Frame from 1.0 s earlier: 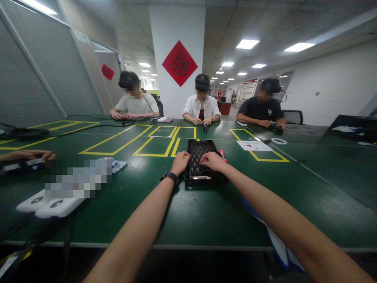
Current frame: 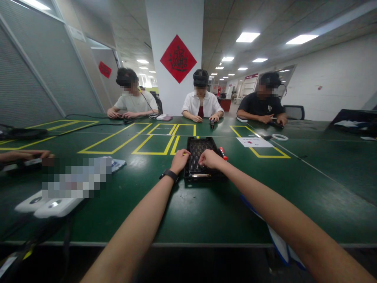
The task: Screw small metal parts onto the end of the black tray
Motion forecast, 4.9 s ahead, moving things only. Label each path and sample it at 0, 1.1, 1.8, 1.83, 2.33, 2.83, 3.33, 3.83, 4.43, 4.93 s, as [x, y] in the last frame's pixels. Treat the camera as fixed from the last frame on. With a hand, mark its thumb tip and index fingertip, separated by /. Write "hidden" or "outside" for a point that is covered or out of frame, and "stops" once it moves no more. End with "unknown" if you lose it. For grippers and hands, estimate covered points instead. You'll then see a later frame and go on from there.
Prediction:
red and black screwdriver: [224, 156] [224, 156] [224, 156] [224, 156] [224, 156] [220, 151] [212, 142] [212, 142] stops
left hand: [187, 155]/[190, 155] [187, 154]/[190, 155] [187, 154]/[190, 155] [187, 154]/[190, 155] [187, 154]/[190, 155] [188, 156]/[192, 155] [199, 164]/[198, 163] [201, 166]/[198, 166] [201, 168]/[197, 166] [202, 169]/[201, 166]

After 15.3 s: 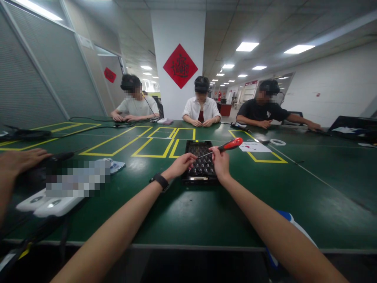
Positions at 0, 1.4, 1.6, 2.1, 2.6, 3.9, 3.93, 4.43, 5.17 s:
red and black screwdriver: hidden [226, 153] [226, 152] [225, 150] [222, 148] stops
left hand: [194, 161]/[197, 160] [195, 154]/[194, 163] [195, 154]/[194, 163] [194, 154]/[194, 162] [194, 154]/[194, 162] [202, 157]/[203, 173] [202, 157]/[203, 173] [204, 159]/[204, 171] [202, 175]/[204, 173]

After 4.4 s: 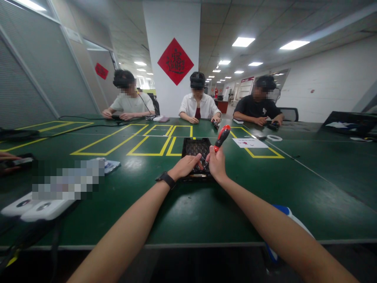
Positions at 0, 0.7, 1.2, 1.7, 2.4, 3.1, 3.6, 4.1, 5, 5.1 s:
left hand: [202, 156]/[202, 169] [200, 173]/[202, 170] [201, 172]/[202, 169] [201, 171]/[202, 169] [202, 172]/[202, 170] [201, 172]/[202, 170] [202, 172]/[202, 170] [201, 172]/[202, 170] [206, 165]/[204, 166] [205, 165]/[205, 166]

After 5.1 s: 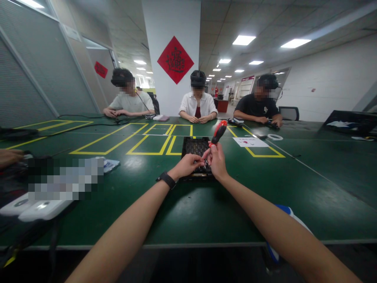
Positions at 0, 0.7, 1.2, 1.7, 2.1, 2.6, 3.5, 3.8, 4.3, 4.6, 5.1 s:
left hand: [205, 164]/[205, 166] [206, 165]/[205, 166] [206, 164]/[206, 165] [206, 164]/[204, 167] [206, 165]/[203, 167] [207, 168]/[202, 168] [204, 164]/[205, 166] [206, 167]/[203, 166] [206, 166]/[203, 166] [199, 161]/[204, 154] [195, 160]/[199, 158]

